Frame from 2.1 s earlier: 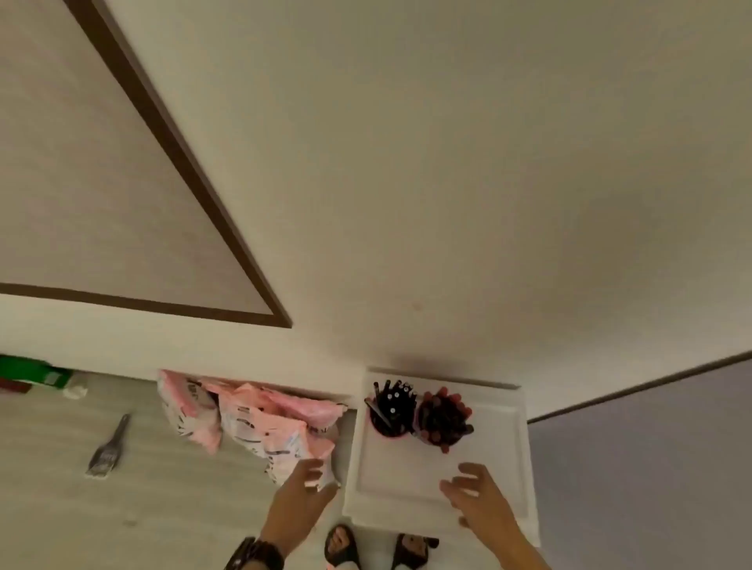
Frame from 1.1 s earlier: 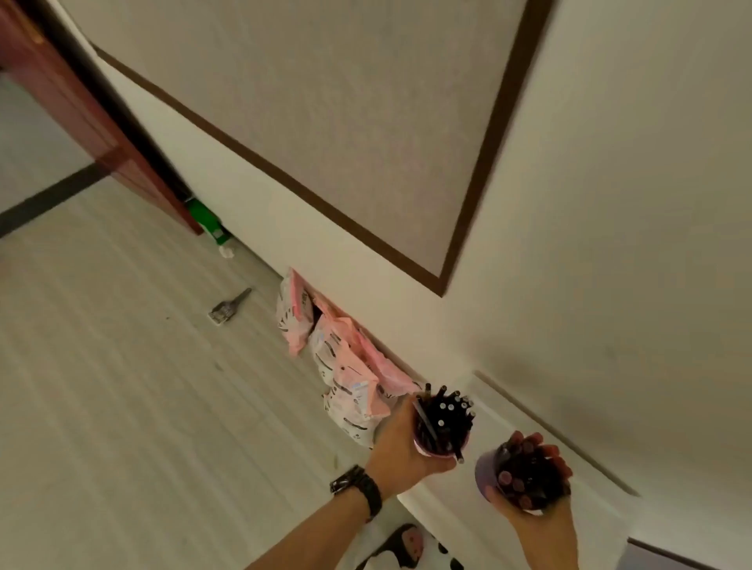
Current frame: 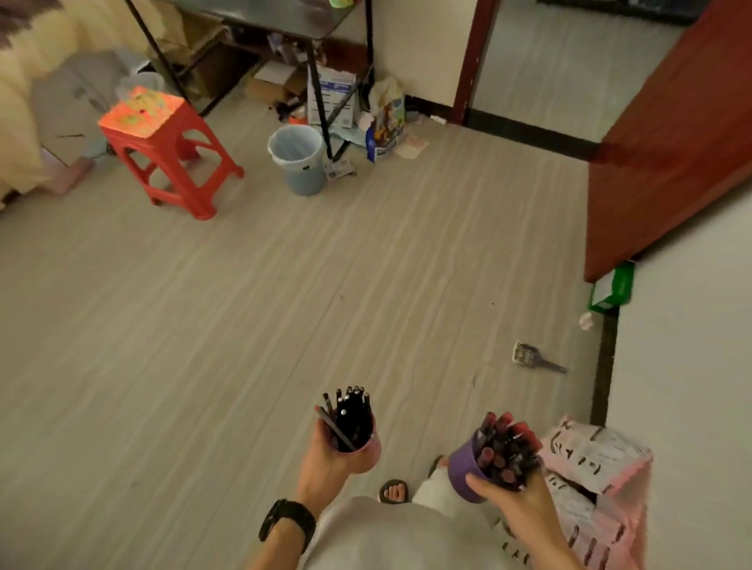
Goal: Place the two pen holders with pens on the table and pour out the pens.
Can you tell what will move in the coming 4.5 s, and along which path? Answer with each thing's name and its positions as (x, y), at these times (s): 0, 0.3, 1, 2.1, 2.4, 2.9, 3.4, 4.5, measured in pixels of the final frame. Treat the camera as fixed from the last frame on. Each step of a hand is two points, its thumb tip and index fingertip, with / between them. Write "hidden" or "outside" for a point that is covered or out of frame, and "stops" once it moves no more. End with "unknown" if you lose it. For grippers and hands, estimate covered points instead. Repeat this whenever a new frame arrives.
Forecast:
pink pen holder: (356, 442) (334, 391) (255, 254) (159, 106) (143, 68) outside outside outside
purple pen holder: (482, 468) (454, 378) (350, 207) (223, 64) (214, 53) (198, 10) outside outside
bunch of black pens: (350, 415) (321, 374) (243, 257) (152, 118) (141, 81) (118, 2) outside outside
bunch of red markers: (508, 448) (472, 359) (363, 200) (241, 77) (236, 69) (228, 33) outside outside
left hand: (374, 447)/(363, 419) (347, 390)/(322, 376) (272, 250)/(243, 255) (173, 109)/(155, 113) (156, 76)/(140, 70) outside outside outside
right hand: (462, 484)/(494, 440) (445, 398)/(467, 363) (346, 219)/(360, 202) (218, 72)/(234, 72) (205, 58)/(225, 62) (186, 13)/(217, 18) outside outside

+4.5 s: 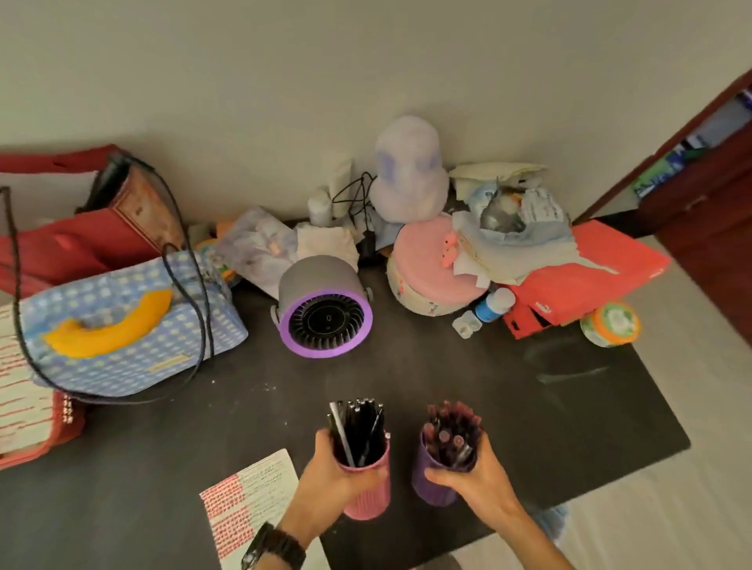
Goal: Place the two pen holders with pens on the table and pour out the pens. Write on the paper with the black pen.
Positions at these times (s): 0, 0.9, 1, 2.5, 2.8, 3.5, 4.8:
pink pen holder: (364, 479) (394, 437) (395, 452) (70, 488) (80, 496) (90, 479) (90, 479)
purple pen holder: (442, 470) (453, 415) (459, 430) (175, 442) (158, 453) (167, 473) (167, 473)
bunch of black pens: (358, 430) (386, 372) (384, 375) (389, 384) stops
bunch of red markers: (452, 431) (417, 357) (419, 360) (438, 365) stops
black pen with clear barrel: hidden hidden hidden (349, 414) (349, 414) (349, 414) (359, 442)
lined sheet of paper: (261, 519) (261, 519) (261, 519) (261, 519) (261, 519) (261, 519) (321, 530)
left hand: (391, 476)/(353, 441) (413, 391)/(352, 397) (414, 409)/(350, 409) (106, 494)/(44, 477) (112, 501)/(57, 488) (230, 551)/(200, 513) (290, 555)/(275, 497)
right hand: (426, 484)/(450, 438) (423, 388)/(444, 401) (427, 405)/(449, 418) (163, 490)/(180, 412) (151, 496)/(165, 420) (326, 515)/(331, 493) (367, 501)/(376, 494)

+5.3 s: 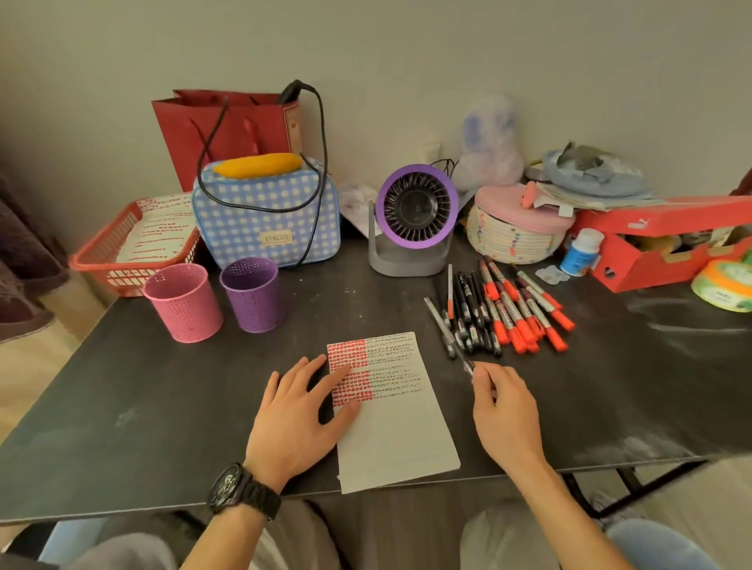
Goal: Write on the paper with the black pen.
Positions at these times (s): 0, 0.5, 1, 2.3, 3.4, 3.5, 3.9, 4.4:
black pen with clear barrel: (461, 356) (406, 391) (438, 422) (427, 362) (421, 363) (421, 363) (421, 361) (446, 349)
black pen cap: hidden (427, 444) (376, 455) (329, 367) (329, 368) (328, 367) (328, 366) (336, 379)
left hand: (355, 399)/(347, 360) (410, 400)/(421, 393) (410, 440)/(410, 461) (368, 406)/(344, 366) (369, 408)/(340, 375) (368, 408)/(341, 374) (370, 408)/(342, 374) (358, 387)/(351, 369)
right hand: (479, 373)/(466, 371) (435, 434)/(418, 442) (455, 410)/(437, 414) (383, 362)/(391, 381) (382, 364)/(390, 386) (383, 364)/(390, 385) (385, 364)/(392, 385) (423, 332)/(407, 341)

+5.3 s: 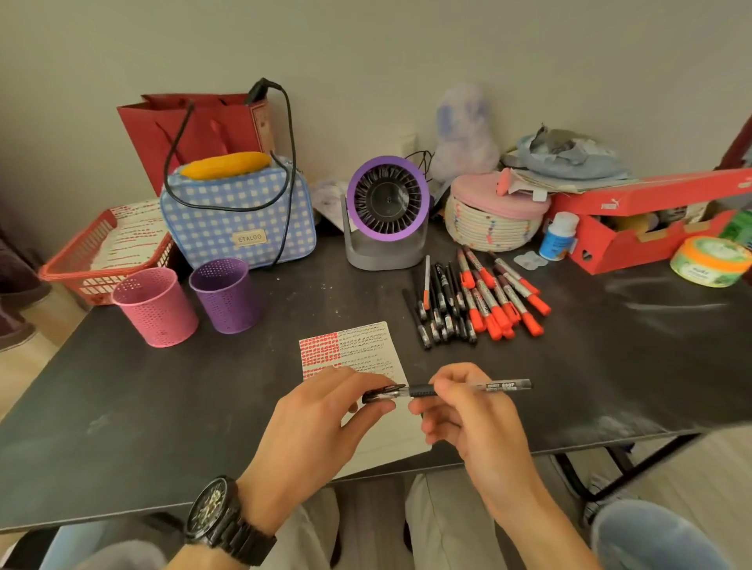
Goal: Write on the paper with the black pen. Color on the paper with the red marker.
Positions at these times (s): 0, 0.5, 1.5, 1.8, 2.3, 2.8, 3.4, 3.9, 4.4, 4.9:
black pen with clear barrel: (452, 389) (439, 404) (166, 421) (163, 426) (168, 420) stops
black pen cap: (380, 394) hidden hidden hidden (146, 462) stops
red marker: hidden hidden hidden hidden hidden hidden (468, 255) (442, 388) (433, 397) (456, 387)
red marker cap: hidden hidden hidden hidden hidden hidden (477, 274) (396, 396) hidden hidden
left hand: (386, 403)/(388, 384) (395, 432)/(401, 408) (148, 443)/(150, 448) (140, 441)/(147, 446) (329, 377)/(330, 350) (344, 374)/(338, 351) (346, 375)/(341, 351) (347, 373)/(339, 352) (391, 381)/(390, 420) (409, 367)/(398, 412)
right hand: (435, 381)/(427, 390) (425, 402)/(413, 405) (375, 401)/(385, 368) (373, 403)/(383, 369) (383, 393)/(381, 365) (466, 255)/(468, 253) (463, 243)/(475, 266) (428, 386)/(428, 390) (414, 391)/(407, 398) (444, 359)/(444, 390)

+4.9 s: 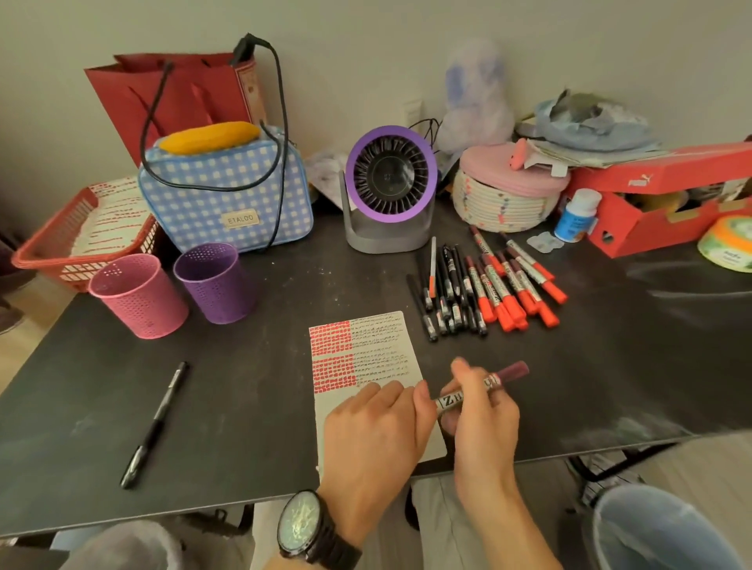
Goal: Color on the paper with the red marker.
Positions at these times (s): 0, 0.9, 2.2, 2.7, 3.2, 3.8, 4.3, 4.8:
red marker: (466, 394) (456, 352) (364, 363) (362, 364) (365, 364) (430, 353) (441, 408) (429, 418)
red marker cap: hidden (293, 377) (289, 373) (285, 374) (290, 377) (284, 379) (265, 425) (295, 427)
left hand: (414, 372)/(402, 420) (319, 405)/(317, 369) (331, 406)/(298, 369) (334, 406)/(296, 368) (335, 410)/(307, 369) (326, 400)/(308, 377) (271, 424)/(291, 410) (307, 438)/(307, 411)
right hand: (453, 359)/(452, 397) (492, 302)/(433, 339) (335, 363)/(338, 380) (332, 364)/(338, 381) (337, 364)/(340, 380) (408, 327)/(400, 344) (437, 397)/(423, 401) (440, 395)/(418, 415)

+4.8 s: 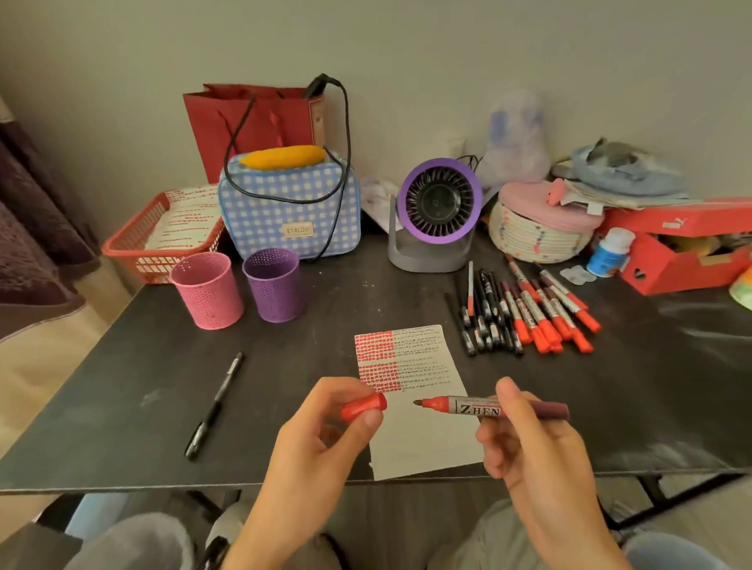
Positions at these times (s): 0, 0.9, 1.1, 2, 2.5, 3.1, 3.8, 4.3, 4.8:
red marker: (491, 407) (436, 463) (430, 490) (416, 503) (391, 503) (391, 495) (170, 378) (180, 378) (485, 371)
red marker cap: (364, 407) (387, 450) (389, 473) (383, 475) (372, 481) (362, 482) hidden hidden (478, 415)
left hand: (374, 417)/(375, 394) (402, 459)/(412, 441) (401, 481)/(413, 468) (348, 444)/(369, 405) (335, 387)/(339, 440) (370, 431)/(402, 447) (160, 416)/(166, 400) (172, 405)/(177, 390) (392, 396)/(387, 362)
right hand: (503, 386)/(478, 404) (454, 466)/(433, 475) (440, 490)/(423, 500) (436, 506)/(406, 524) (403, 505)/(376, 528) (403, 489)/(394, 514) (252, 422)/(270, 367) (234, 426)/(254, 389) (472, 364)/(460, 361)

